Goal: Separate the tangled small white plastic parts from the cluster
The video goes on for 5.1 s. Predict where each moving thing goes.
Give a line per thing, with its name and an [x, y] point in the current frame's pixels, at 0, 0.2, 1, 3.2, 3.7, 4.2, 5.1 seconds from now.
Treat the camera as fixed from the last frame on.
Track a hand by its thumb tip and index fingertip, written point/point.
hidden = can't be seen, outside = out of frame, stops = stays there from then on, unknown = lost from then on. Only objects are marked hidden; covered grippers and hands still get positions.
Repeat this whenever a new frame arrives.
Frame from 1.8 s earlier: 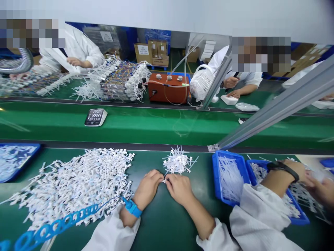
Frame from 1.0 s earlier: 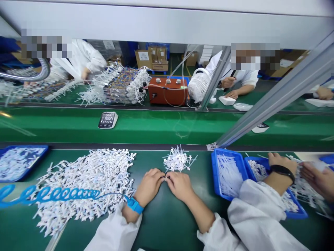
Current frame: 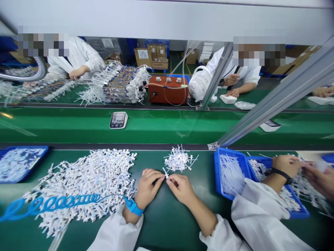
left hand: [163, 178]/[165, 178] [175, 166]/[177, 166] [134, 188]/[138, 183] [234, 174]/[232, 174] [233, 173]/[234, 172] [175, 180]/[185, 175] [163, 180]/[165, 182]

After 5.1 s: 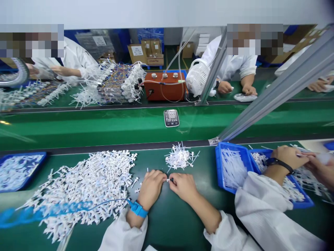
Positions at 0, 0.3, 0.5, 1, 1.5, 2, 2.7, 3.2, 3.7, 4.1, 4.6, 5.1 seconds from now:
small white plastic connector: [168, 180] [168, 180] [168, 180] [167, 179] [167, 180] [167, 178] [167, 178] [168, 179] [167, 182] [167, 180] [162, 173] [166, 160]
thin translucent plastic tube: hidden hidden hidden hidden hidden hidden hidden hidden [170, 172] [166, 170] [161, 160] [168, 151]
left hand: [165, 178]/[167, 180] [165, 177]/[166, 180] [165, 177]/[166, 180] [165, 177]/[166, 180] [165, 179]/[166, 180] [165, 179]/[166, 179] [165, 178]/[167, 179] [166, 178]/[167, 176] [167, 179]/[169, 180] [168, 180]/[167, 182] [162, 173]/[162, 177] [167, 162]/[167, 158]

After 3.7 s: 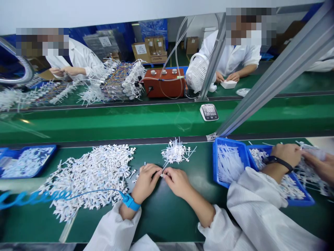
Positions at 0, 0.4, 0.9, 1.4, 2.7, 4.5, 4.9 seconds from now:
small white plastic connector: [162, 175] [163, 174] [158, 166] [162, 155] [155, 156] stops
thin translucent plastic tube: [165, 166] [162, 164] [157, 154] [164, 146] [160, 149] stops
left hand: [161, 172]/[163, 173] [162, 173]/[162, 175] [157, 166]/[157, 170] [162, 157]/[163, 153] [153, 169]/[156, 166] [230, 172]/[229, 172] [174, 167]/[181, 164]

